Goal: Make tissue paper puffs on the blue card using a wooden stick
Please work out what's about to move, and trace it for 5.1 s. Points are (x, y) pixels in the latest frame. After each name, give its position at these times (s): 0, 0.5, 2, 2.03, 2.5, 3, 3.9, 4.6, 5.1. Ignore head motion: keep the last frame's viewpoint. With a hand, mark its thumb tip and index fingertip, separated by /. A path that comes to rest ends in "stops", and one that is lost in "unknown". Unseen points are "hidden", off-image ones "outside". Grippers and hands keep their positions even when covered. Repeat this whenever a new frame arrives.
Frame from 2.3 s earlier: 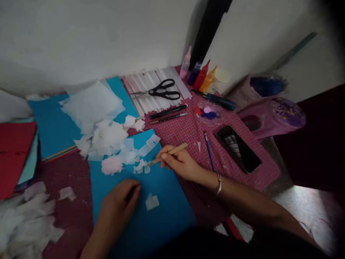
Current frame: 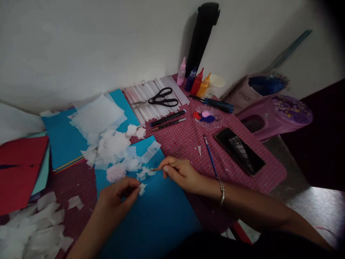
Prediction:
wooden stick: (169, 165) (169, 166) (168, 168) (169, 166) (172, 161) (173, 158) (175, 159) (178, 156) (174, 159)
white tissue square: (142, 189) (142, 180) hidden hidden hidden hidden hidden hidden hidden
white tissue square: (147, 155) (147, 155) (147, 155) (147, 155) (147, 155) (147, 155) (147, 155) (147, 155) (125, 160)
left hand: (139, 188)/(138, 188) (140, 181)/(138, 183) (141, 189)/(144, 185) (141, 189)/(145, 185) (142, 202)/(142, 209) (101, 187)/(102, 176) (130, 162)/(129, 165) (146, 149)/(147, 148) (129, 158)/(126, 159)
right hand: (165, 168)/(165, 180) (165, 168)/(167, 180) (162, 169)/(158, 177) (163, 167)/(159, 174) (168, 161)/(164, 165) (169, 157)/(166, 163) (170, 159)/(167, 163) (171, 157)/(170, 164) (168, 160)/(168, 166)

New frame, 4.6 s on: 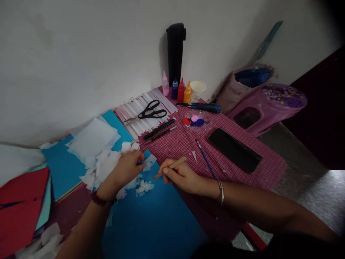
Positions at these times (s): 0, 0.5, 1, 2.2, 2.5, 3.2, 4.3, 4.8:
wooden stick: (170, 168) (168, 170) (161, 171) (167, 170) (167, 169) (165, 175) (163, 175) (168, 169)
white tissue square: (147, 165) (121, 180) (134, 208) (152, 196) (152, 192) (151, 191) hidden hidden
left hand: (142, 164)/(143, 162) (124, 178)/(121, 178) (133, 209)/(133, 201) (148, 197)/(142, 206) (148, 192)/(143, 202) (146, 189)/(145, 191) (135, 185)/(131, 179) (146, 157)/(156, 152)
right hand: (163, 170)/(164, 177) (162, 172)/(163, 179) (157, 173)/(155, 177) (162, 170)/(161, 175) (164, 169)/(162, 175) (161, 177)/(161, 185) (158, 179)/(155, 186) (163, 171)/(161, 176)

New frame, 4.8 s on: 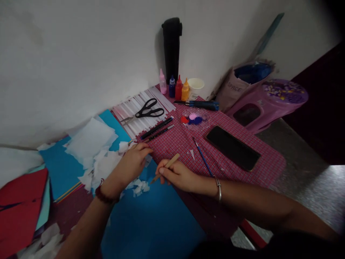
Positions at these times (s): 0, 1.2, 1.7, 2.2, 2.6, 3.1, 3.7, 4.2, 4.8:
wooden stick: (165, 168) (159, 183) (156, 182) (157, 179) (156, 185) (157, 186) (158, 187) (157, 188) (157, 190)
white tissue square: (148, 160) (132, 197) (141, 214) (141, 197) (142, 194) (144, 194) (144, 196) (144, 196) hidden
left hand: (144, 157)/(154, 152) (127, 202)/(126, 199) (135, 213)/(133, 220) (140, 190)/(142, 194) (139, 187)/(142, 189) (140, 187)/(143, 189) (138, 190)/(143, 191) (138, 189)/(143, 190) (129, 202)/(129, 195)
right hand: (160, 170)/(158, 175) (156, 186)/(151, 191) (153, 186)/(151, 193) (154, 181)/(153, 189) (155, 188)/(150, 193) (154, 190)/(148, 194) (152, 192)/(148, 195) (152, 192)/(148, 195) (150, 194)/(147, 196)

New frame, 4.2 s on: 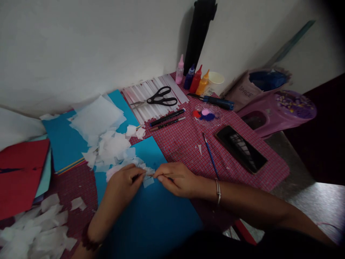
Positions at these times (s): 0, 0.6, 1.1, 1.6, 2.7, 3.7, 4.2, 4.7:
wooden stick: (164, 175) (163, 177) (169, 163) (170, 161) (182, 146) (182, 146) (184, 144) (181, 149)
white tissue piece: (141, 132) (141, 132) (141, 132) (140, 132) (172, 146) (169, 145) (165, 143) (168, 152)
left hand: (143, 174)/(146, 175) (133, 184)/(134, 178) (142, 182)/(148, 174) (135, 135)/(137, 139) (163, 148)/(160, 139) (163, 145)/(160, 150) (159, 144)/(156, 149) (166, 149)/(160, 143)
right hand: (160, 177)/(154, 180) (157, 179)/(152, 181) (165, 163)/(162, 167) (164, 160)/(163, 164) (175, 150)/(176, 147) (174, 151)/(174, 148) (176, 148)/(176, 145) (172, 157)/(173, 153)

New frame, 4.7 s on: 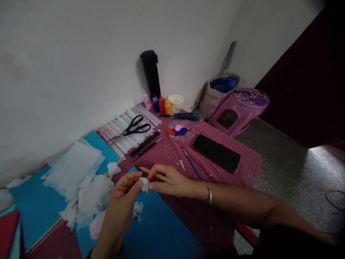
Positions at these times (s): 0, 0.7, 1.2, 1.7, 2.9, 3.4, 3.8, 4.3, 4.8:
wooden stick: (157, 176) (157, 175) (162, 169) (152, 216) (156, 201) (154, 199) (157, 195) (148, 211) (147, 203)
white tissue piece: (144, 184) (148, 177) (126, 195) hidden (105, 246) (106, 245) (109, 243) (107, 244) (125, 230)
left hand: (144, 180)/(139, 174) (146, 186)/(146, 185) (121, 196)/(119, 205) unknown
right hand: (148, 188)/(152, 182) (151, 176)/(156, 178) (155, 173)/(155, 174) (150, 224)/(147, 226) (151, 206)/(150, 212) (151, 202)/(149, 208) (149, 198)/(151, 206) (142, 213)/(144, 221) (141, 208)/(142, 213)

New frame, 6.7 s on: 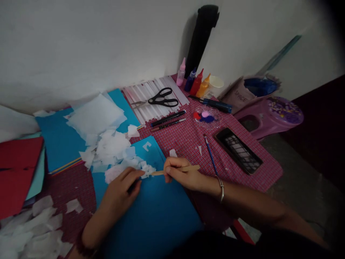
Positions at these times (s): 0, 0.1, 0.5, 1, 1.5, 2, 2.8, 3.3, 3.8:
wooden stick: (175, 170) (174, 172) (166, 175) (167, 170) (170, 173) (168, 171) (167, 169) (214, 134) (210, 139)
left hand: (140, 181)/(144, 175) (140, 179)/(144, 177) (141, 172)/(141, 174) (141, 178)/(145, 175) (143, 171)/(143, 175) (142, 174)/(143, 175) (142, 173)/(143, 175) (161, 158)/(160, 158) (172, 156)/(165, 160)
right hand: (166, 169)/(168, 178) (165, 172)/(167, 180) (161, 174)/(163, 182) (160, 169)/(162, 177) (162, 172)/(164, 180) (161, 169)/(162, 178) (163, 166)/(165, 173) (206, 129)/(206, 136) (201, 134)/(205, 141)

